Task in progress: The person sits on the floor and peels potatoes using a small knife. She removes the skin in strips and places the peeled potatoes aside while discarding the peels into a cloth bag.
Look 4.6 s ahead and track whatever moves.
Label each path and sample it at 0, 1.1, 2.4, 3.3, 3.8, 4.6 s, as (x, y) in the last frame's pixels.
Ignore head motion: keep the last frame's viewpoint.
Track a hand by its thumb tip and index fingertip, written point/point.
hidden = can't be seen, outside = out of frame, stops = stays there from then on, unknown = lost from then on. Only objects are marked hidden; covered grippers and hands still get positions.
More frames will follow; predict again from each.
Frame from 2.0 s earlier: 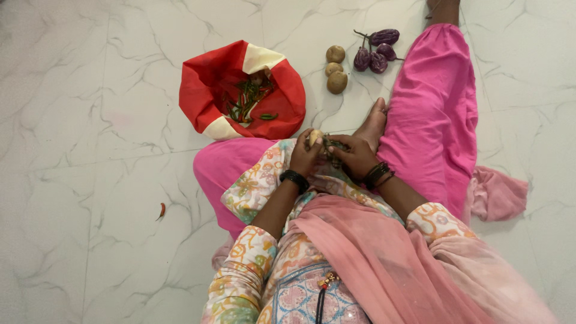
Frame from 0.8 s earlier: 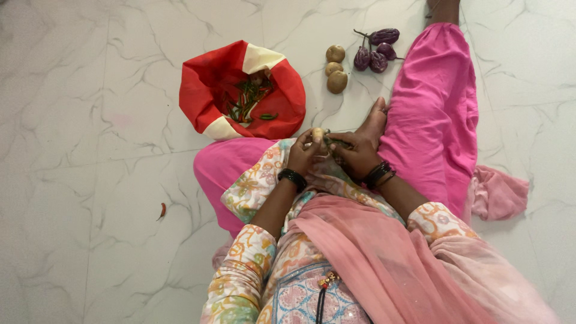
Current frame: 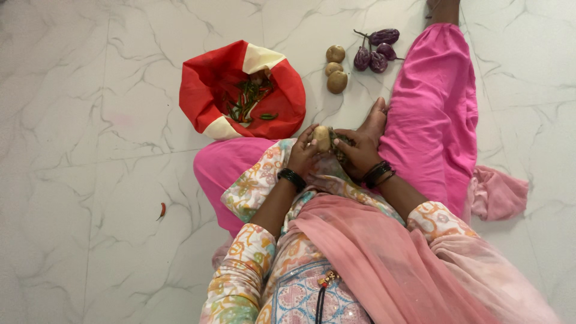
left hand: (317, 140)/(317, 125) (313, 137)/(309, 126) (326, 146)/(324, 135) (321, 141)/(317, 130) (317, 140)/(313, 126) (326, 145)/(324, 132)
right hand: (336, 141)/(334, 132) (329, 150)/(323, 141) (336, 142)/(332, 134) stops

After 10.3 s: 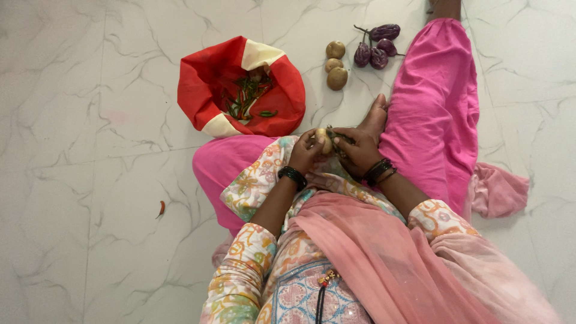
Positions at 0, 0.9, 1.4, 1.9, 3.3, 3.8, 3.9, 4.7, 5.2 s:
left hand: (322, 139)/(321, 131) (312, 134)/(310, 129) (313, 135)/(307, 128) (321, 140)/(313, 131) (320, 138)/(310, 130) (325, 141)/(313, 132) (325, 142)/(315, 133) (326, 146)/(317, 133) (328, 145)/(319, 137)

